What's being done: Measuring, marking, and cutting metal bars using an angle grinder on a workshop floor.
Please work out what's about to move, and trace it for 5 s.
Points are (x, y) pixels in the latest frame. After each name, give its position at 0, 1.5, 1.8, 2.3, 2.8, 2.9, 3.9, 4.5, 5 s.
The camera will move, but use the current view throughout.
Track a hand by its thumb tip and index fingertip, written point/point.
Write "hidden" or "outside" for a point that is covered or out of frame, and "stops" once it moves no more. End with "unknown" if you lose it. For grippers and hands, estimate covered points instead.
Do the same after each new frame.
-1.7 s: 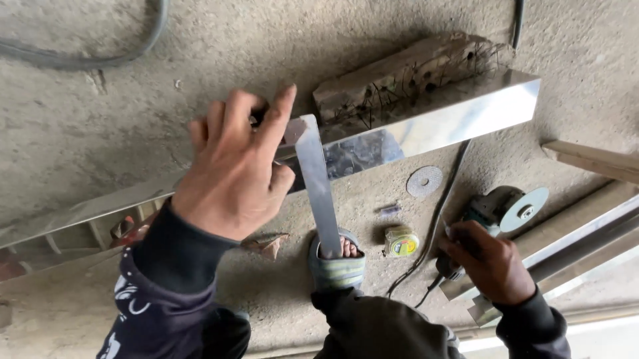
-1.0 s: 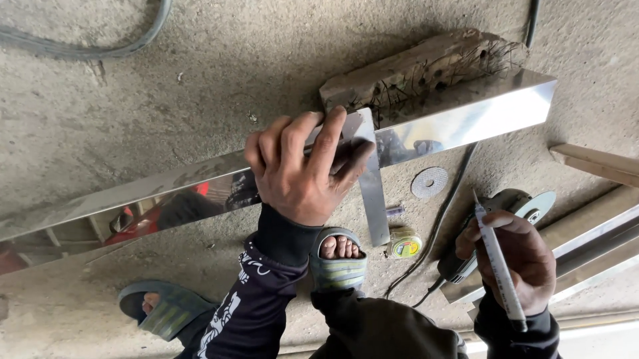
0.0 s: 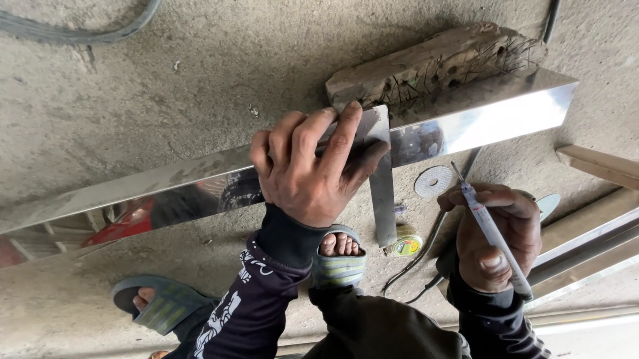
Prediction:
long stainless steel tube: (245, 182) (245, 182) (245, 182) (245, 182) (245, 182) (245, 182) (245, 182) (245, 182) (276, 197)
metal try square: (379, 165) (380, 168) (381, 169) (379, 174) (302, 248) (289, 260) stops
white marker pen: (493, 233) (436, 199) (437, 203) (455, 257) (416, 253) (431, 289) (444, 256) (324, 227) (324, 227)
marker cap: (400, 207) (400, 207) (400, 207) (400, 207) (400, 207) (400, 207) (411, 250) (301, 227) (301, 227)
teal angle grinder: (457, 249) (457, 249) (457, 249) (457, 249) (457, 249) (457, 249) (457, 249) (493, 256) outside
left hand: (389, 144)/(353, 108) (388, 142)/(355, 111) (390, 142)/(356, 111) (390, 153)/(354, 117) (306, 248)/(298, 252) (336, 234)/(336, 235) (400, 264)/(410, 257) (250, 237)/(234, 212) (270, 213)/(251, 189)
right hand: (486, 257)/(487, 203) (408, 173)/(421, 166) (409, 179)/(421, 170) (424, 232)/(434, 230) (394, 263)/(418, 244) (426, 277)/(428, 252) (430, 266)/(430, 269) (457, 245)/(476, 236) outside/(527, 342)

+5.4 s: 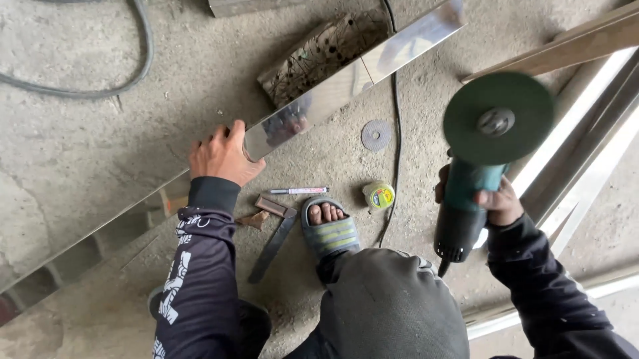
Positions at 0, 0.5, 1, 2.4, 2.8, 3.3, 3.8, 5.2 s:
long stainless steel tube: (250, 143) (213, 176) stops
teal angle grinder: (474, 179) (442, 187) (445, 146) (440, 144) (437, 135) (439, 144) (436, 131) (429, 119)
left hand: (263, 161)/(240, 129) (280, 152)/(263, 119) (283, 152)/(260, 119) stops
right hand: (488, 201)/(452, 163) (476, 170)/(418, 171) (428, 146)/(432, 134) (416, 142)/(425, 134) (414, 135)/(422, 126) (415, 141)/(421, 131) (412, 129)/(422, 125) (405, 117)/(409, 111)

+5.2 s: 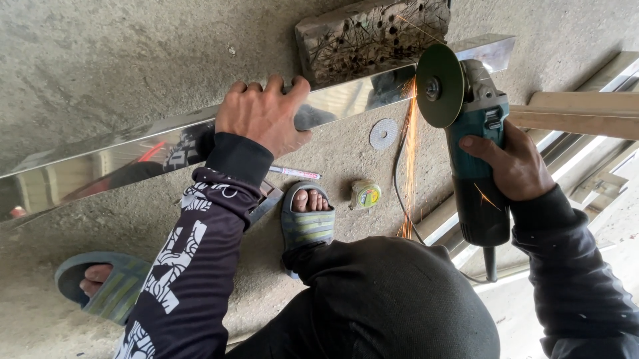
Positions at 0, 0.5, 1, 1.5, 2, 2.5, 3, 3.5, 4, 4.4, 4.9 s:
teal angle grinder: (476, 147) (478, 140) (475, 157) (470, 163) (473, 155) (470, 159) (469, 157) (472, 151) (472, 142) (474, 170) (451, 184)
left hand: (309, 133)/(297, 83) (309, 134)/(297, 84) (309, 134)/(296, 84) (308, 134)/(298, 83) (308, 134)/(298, 84) (309, 133)/(301, 83) (310, 132)/(301, 81) (309, 131)/(300, 81) (308, 131)/(299, 81) (307, 134)/(297, 80) (311, 120)/(296, 83)
right hand: (467, 141)/(465, 133) (467, 134)/(467, 132) (464, 151)/(465, 145) (459, 157)/(462, 152) (461, 147)/(464, 140) (465, 159)/(462, 155) (457, 148)/(456, 140) (460, 144)/(464, 141) (461, 135)/(460, 130) (472, 173)/(470, 157) (444, 176)/(450, 174)

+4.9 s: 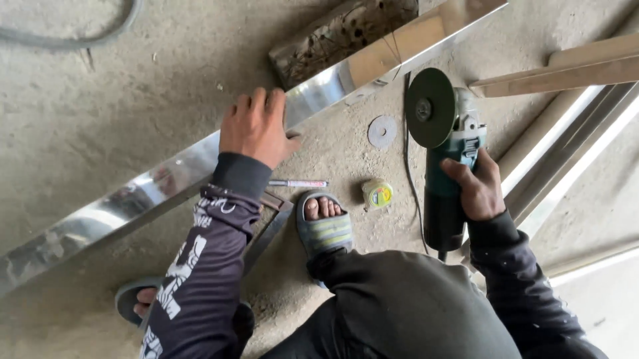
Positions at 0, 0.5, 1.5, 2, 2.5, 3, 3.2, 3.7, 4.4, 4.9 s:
teal angle grinder: (449, 168) (445, 149) (451, 155) (452, 149) (457, 139) (460, 128) (461, 125) (460, 134) (462, 116) (464, 105)
left hand: (298, 133)/(274, 103) (294, 138)/(276, 98) (307, 127)/(281, 92) (311, 122)/(280, 95) (313, 121)/(279, 95) (307, 114)/(279, 91) (306, 114)/(279, 91) (308, 112)/(280, 89) (302, 108)/(280, 87) (301, 109)/(280, 88)
right hand: (439, 160)/(448, 158) (429, 144)/(446, 144) (435, 148)/(450, 154) (435, 143)/(449, 146) (439, 136)/(457, 139) (441, 126)/(458, 128) (443, 122)/(458, 126) (438, 130)/(455, 134) (443, 112)/(463, 120) (441, 102)/(462, 109)

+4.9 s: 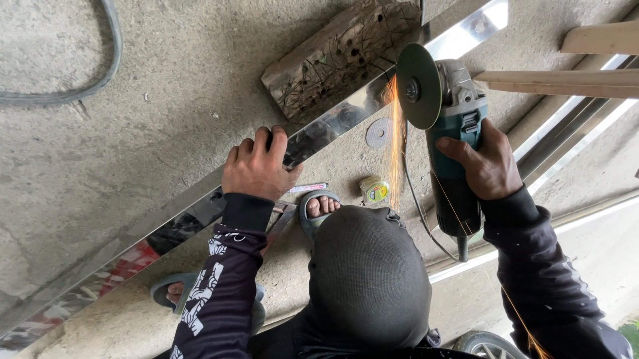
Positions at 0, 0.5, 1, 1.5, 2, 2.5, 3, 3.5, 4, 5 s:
teal angle grinder: (454, 143) (455, 145) (456, 150) (457, 139) (454, 158) (455, 149) (455, 148) (451, 164) (453, 151) (448, 175)
right hand: (432, 142)/(453, 142) (434, 143)/(453, 144) (434, 150)/(453, 149) (432, 136)/(452, 137) (426, 153)/(445, 155) (428, 146)/(449, 149) (427, 142)/(449, 145) (428, 158)/(449, 163) (432, 143)/(450, 146) (450, 157)/(456, 148)

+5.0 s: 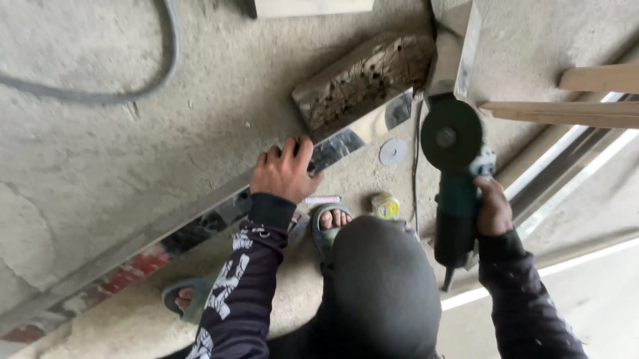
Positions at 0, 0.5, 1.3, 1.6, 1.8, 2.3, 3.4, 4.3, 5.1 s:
long stainless steel tube: (240, 199) (182, 251) stops
teal angle grinder: (459, 189) (442, 244) (436, 196) (387, 220) (377, 224) (374, 227) (382, 233) (386, 221) (379, 215)
short steel tube piece: (454, 52) (454, 52) (321, 134) (287, 185) (277, 195) (277, 198) (281, 200) (276, 189) (275, 193)
left hand: (320, 157)/(301, 140) (403, 58)/(447, 37) (342, 159)/(326, 119) (309, 203)/(278, 184) (297, 211)/(266, 197) (293, 215)/(265, 204) (296, 213)/(275, 207) (294, 196)/(283, 176) (297, 197)/(279, 181)
right hand: (462, 171)/(467, 165) (470, 232)/(451, 223) (442, 197)/(437, 184) (369, 227)/(381, 205) (357, 235)/(369, 208) (351, 236)/(364, 213) (359, 243)/(370, 215) (374, 228)/(380, 211) (360, 225)/(369, 206)

